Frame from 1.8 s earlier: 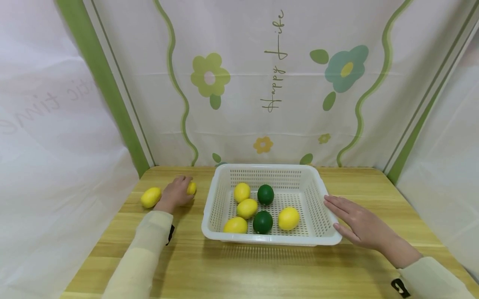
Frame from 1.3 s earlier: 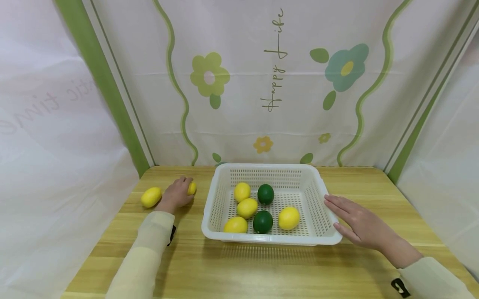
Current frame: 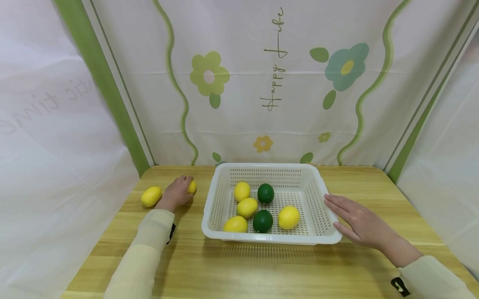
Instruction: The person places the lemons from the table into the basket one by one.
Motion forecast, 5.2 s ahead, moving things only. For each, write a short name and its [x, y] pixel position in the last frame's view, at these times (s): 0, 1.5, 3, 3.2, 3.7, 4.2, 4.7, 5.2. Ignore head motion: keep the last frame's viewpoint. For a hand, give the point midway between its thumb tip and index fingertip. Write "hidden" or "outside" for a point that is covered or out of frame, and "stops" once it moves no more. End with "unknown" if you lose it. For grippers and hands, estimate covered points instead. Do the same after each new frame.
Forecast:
yellow lemon: [189, 188] [188, 178] [202, 171] [206, 172] [219, 175] [228, 179] [236, 184] [240, 189]
left hand: [191, 187] [188, 177] [202, 171] [207, 171] [220, 176] [230, 181] [238, 186] [242, 191]

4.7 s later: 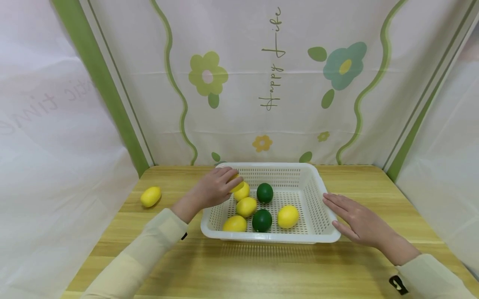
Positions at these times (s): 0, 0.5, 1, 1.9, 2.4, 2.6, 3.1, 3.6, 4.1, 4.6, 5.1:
yellow lemon: [235, 184] [239, 188] [240, 193] [237, 197] [235, 198] [233, 201] [234, 209] stops
left hand: [237, 185] [241, 190] [242, 195] [239, 200] [238, 201] [236, 200] [235, 198] [233, 196] [231, 195] [225, 190] [209, 180]

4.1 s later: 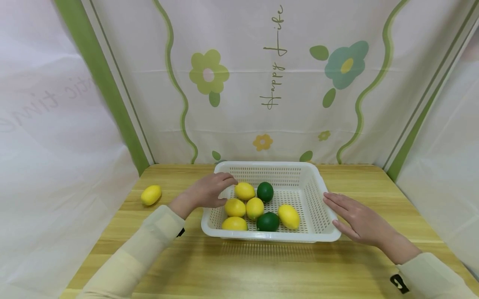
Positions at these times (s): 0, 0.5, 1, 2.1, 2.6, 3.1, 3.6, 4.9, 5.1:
left hand: [231, 194] [226, 189] [210, 179] [169, 179] [160, 183] [158, 188] [157, 191] stops

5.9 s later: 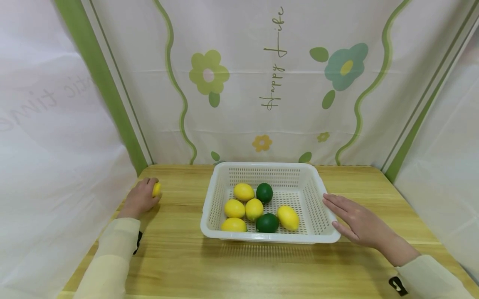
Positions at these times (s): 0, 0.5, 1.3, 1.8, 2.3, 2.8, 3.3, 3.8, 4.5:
yellow lemon: [153, 191] [155, 187] [159, 183] [164, 180] [172, 177] [180, 174] [190, 172] [202, 172] [220, 173]
left hand: [155, 189] [155, 186] [158, 182] [163, 180] [170, 177] [179, 174] [189, 172] [202, 173] [220, 175]

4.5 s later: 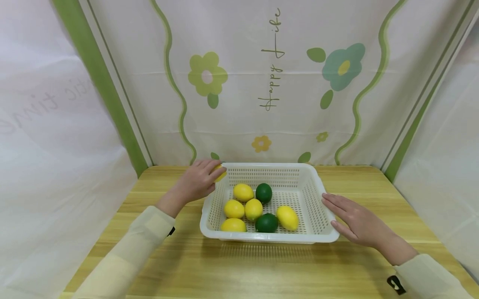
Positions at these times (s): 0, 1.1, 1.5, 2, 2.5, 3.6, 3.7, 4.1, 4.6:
yellow lemon: [219, 174] [232, 181] [233, 184] [234, 187] [233, 189] [232, 191] stops
left hand: [219, 175] [233, 184] [235, 185] [237, 189] [237, 191] [235, 194] stops

